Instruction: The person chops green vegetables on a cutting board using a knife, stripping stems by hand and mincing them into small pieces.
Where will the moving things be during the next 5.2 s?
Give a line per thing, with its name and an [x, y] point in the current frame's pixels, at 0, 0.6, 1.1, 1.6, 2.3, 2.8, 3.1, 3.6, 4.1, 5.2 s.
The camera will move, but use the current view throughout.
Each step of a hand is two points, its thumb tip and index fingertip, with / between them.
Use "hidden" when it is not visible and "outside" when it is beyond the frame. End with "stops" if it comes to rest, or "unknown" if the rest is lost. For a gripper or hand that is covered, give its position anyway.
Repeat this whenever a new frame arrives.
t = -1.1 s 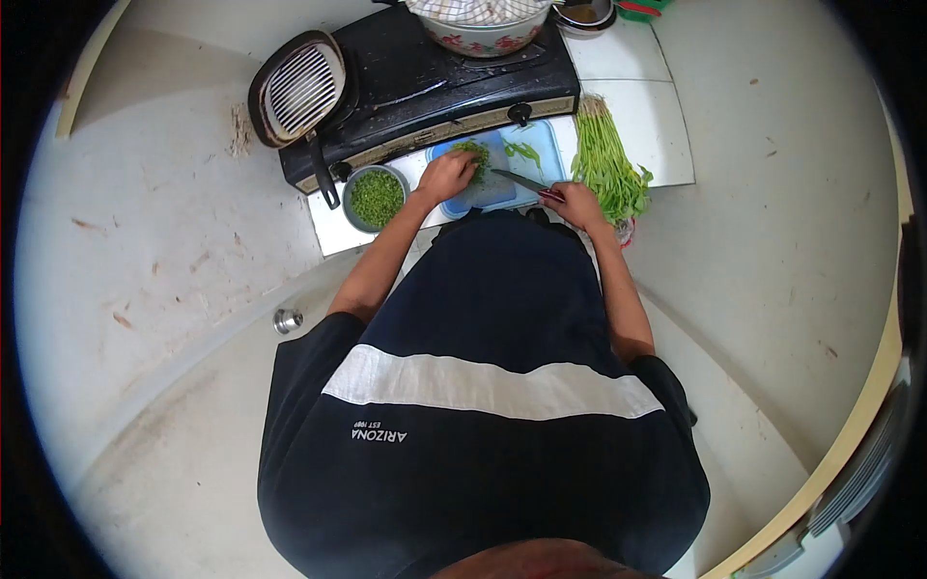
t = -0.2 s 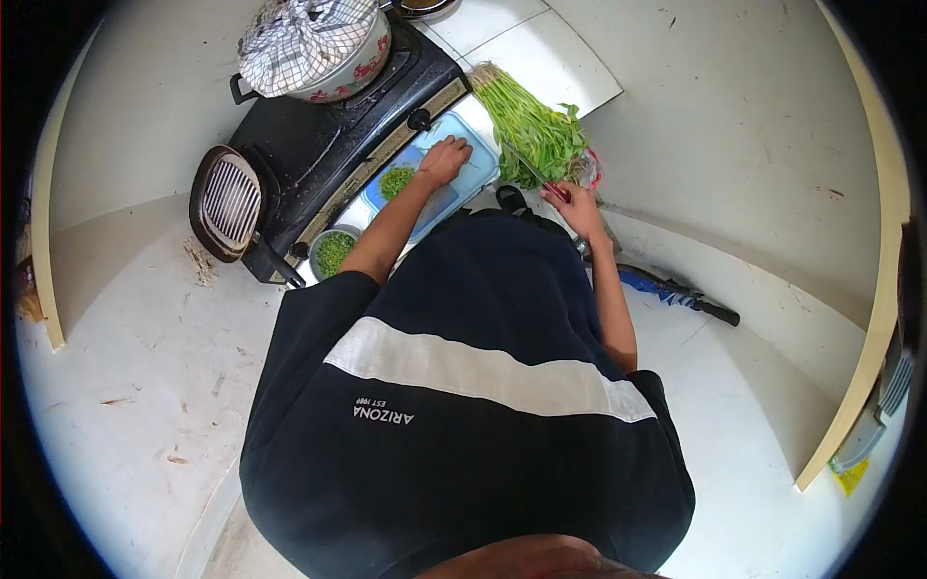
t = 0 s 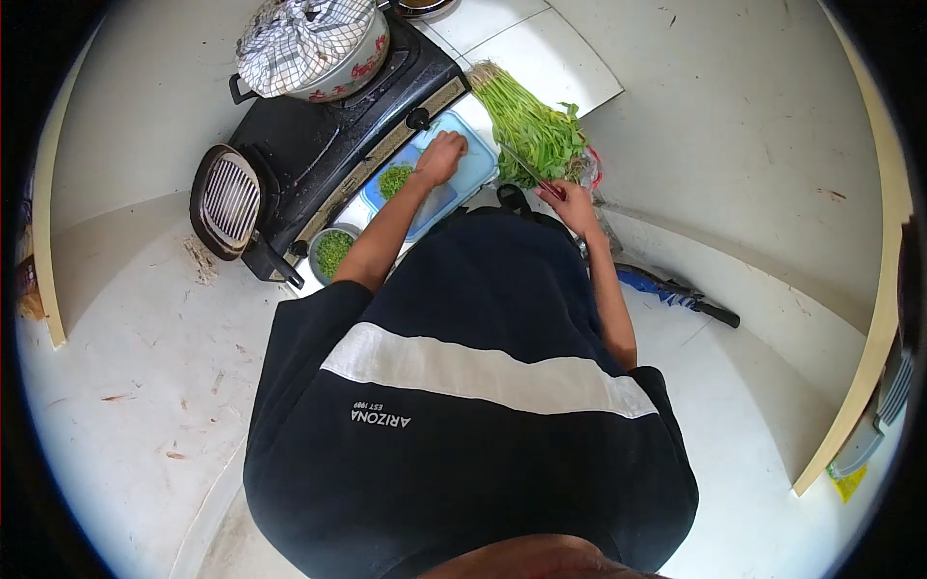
red-handled knife: [533, 172] [487, 122] [454, 138] [449, 135] [457, 133] [467, 135] [462, 139] [456, 141] [475, 127] [427, 217]
leafy green sprig: hidden [433, 160] [432, 187] [432, 190] [441, 191] [448, 186] [453, 180] [449, 177] [448, 175] [393, 235]
left hand: [458, 154]/[463, 151] [435, 147]/[433, 143] [452, 177]/[449, 174] [450, 180]/[449, 178] [460, 183]/[459, 181] [465, 179]/[464, 177] [464, 178]/[464, 173] [460, 175]/[460, 173] [437, 190]/[438, 187] [400, 232]/[399, 225]
right hand: [538, 192]/[552, 196] [486, 142]/[491, 142] [457, 162]/[459, 158] [455, 165]/[456, 163] [465, 165]/[464, 161] [472, 164]/[474, 164] [468, 168]/[469, 167] [464, 168]/[465, 160] [479, 152]/[484, 149] [435, 229]/[449, 226]

